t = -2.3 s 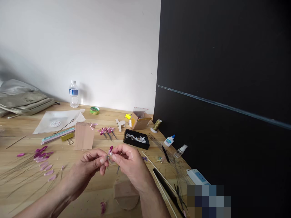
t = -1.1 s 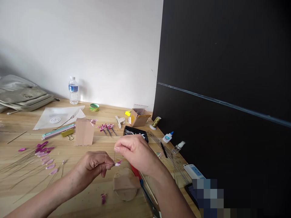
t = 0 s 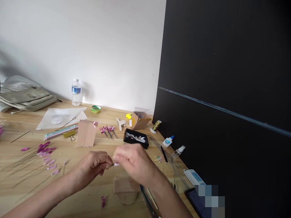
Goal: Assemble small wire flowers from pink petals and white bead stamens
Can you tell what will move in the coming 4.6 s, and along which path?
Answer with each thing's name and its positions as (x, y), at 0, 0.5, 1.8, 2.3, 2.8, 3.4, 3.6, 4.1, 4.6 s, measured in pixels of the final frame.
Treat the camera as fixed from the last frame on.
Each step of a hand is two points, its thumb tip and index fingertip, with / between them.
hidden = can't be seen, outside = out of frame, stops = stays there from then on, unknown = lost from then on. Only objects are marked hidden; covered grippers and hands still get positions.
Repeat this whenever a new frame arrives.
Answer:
small wire flower with pink petals and trailing thread: (115, 164) (117, 169) (118, 167) (120, 173) (119, 172) (118, 165) (112, 152) stops
left hand: (112, 164)/(111, 172) (114, 167)/(110, 178) (111, 164)/(110, 174) (114, 172)/(110, 180) (114, 170)/(110, 176) (112, 163)/(109, 168) (108, 153)/(105, 157) (109, 154)/(106, 158) (109, 151)/(106, 156)
right hand: (115, 156)/(120, 168) (111, 158)/(116, 170) (115, 152)/(119, 162) (115, 153)/(121, 162) (114, 154)/(119, 164) (115, 152)/(119, 161) (109, 168)/(113, 180) (109, 170)/(111, 182) (110, 167)/(112, 179)

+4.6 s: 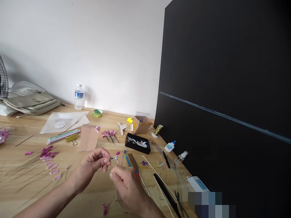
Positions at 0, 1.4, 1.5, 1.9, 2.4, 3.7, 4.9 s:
small wire flower with pink petals and trailing thread: (115, 157) (110, 149) (110, 148) (110, 148) (110, 145) (107, 141) (110, 146)
left hand: (111, 156)/(108, 161) (108, 152)/(108, 151) (107, 151)/(107, 150) (107, 151)/(106, 149) (109, 149)/(109, 149) (108, 146)/(108, 146) (109, 150)/(110, 152)
right hand: (112, 172)/(114, 185) (118, 157)/(122, 167) (117, 158)/(121, 168) (118, 159)/(120, 169) (114, 165)/(116, 163) (102, 153)/(102, 157) (125, 153)/(122, 149)

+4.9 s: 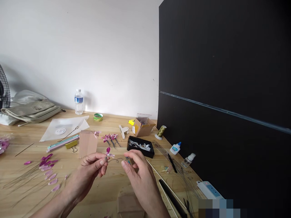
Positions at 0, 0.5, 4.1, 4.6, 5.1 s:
small wire flower with pink petals and trailing thread: (108, 154) (113, 160) hidden outside (75, 161)
magenta petal on a wire: hidden hidden (69, 154) (85, 153) (101, 153)
left hand: (107, 158)/(108, 160) (111, 164)/(112, 169) unknown
right hand: (124, 161)/(121, 156) (112, 162)/(112, 162) (69, 158)/(63, 161) (80, 158)/(79, 161) (96, 174)/(96, 179)

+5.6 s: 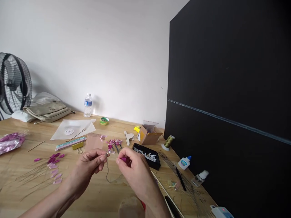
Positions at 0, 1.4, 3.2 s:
small wire flower with pink petals and trailing thread: (109, 151) (112, 164) (118, 165)
magenta petal on a wire: (124, 159) (130, 141) (118, 159)
left hand: (108, 156)/(107, 161) (106, 164)/(102, 154) (115, 169)/(114, 171)
right hand: (121, 160)/(120, 164) (123, 151)/(121, 155) outside

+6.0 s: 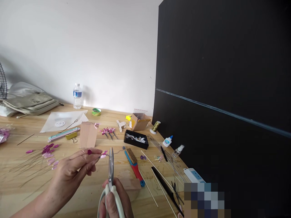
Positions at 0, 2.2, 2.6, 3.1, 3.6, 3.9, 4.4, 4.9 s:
small wire flower with pink petals and trailing thread: (103, 154) (106, 142) (108, 153) (102, 140) (106, 138) (107, 139) (104, 137) (103, 135)
magenta petal on a wire: (90, 152) (97, 138) (99, 143) (103, 138) (107, 133) (119, 129) (128, 135) (119, 137)
white-handled scissors: hidden (159, 201) (156, 194) (152, 185) (148, 174) stops
left hand: (96, 160)/(105, 157) (103, 146)/(102, 149) (105, 153)/(106, 158) (101, 142)/(100, 149) (105, 139)/(105, 143) (106, 140)/(107, 145) (103, 140)/(104, 147) (102, 139)/(101, 144)

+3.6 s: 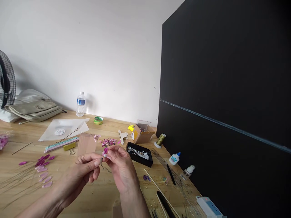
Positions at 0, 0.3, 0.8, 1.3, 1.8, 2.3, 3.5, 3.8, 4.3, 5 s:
small wire flower with pink petals and trailing thread: (105, 156) (106, 157) (103, 154) (102, 152) (97, 147) (97, 150) (102, 154) stops
magenta petal on a wire: (106, 150) (120, 145) (130, 156) (119, 157) (127, 150) (124, 152) (123, 148) (122, 148) (121, 147) hidden
left hand: (104, 158)/(104, 162) (104, 159)/(105, 164) (102, 158)/(101, 167) (100, 157)/(99, 163) (94, 163)/(91, 156) (94, 164)/(92, 159) unknown
right hand: (108, 150)/(111, 150) (113, 149)/(114, 151) (121, 156)/(121, 160) (115, 157)/(111, 161) (118, 150)/(119, 154) (115, 151)/(116, 156) (115, 149)/(118, 152) (115, 149)/(118, 152) (114, 150)/(116, 152) (112, 150)/(114, 153)

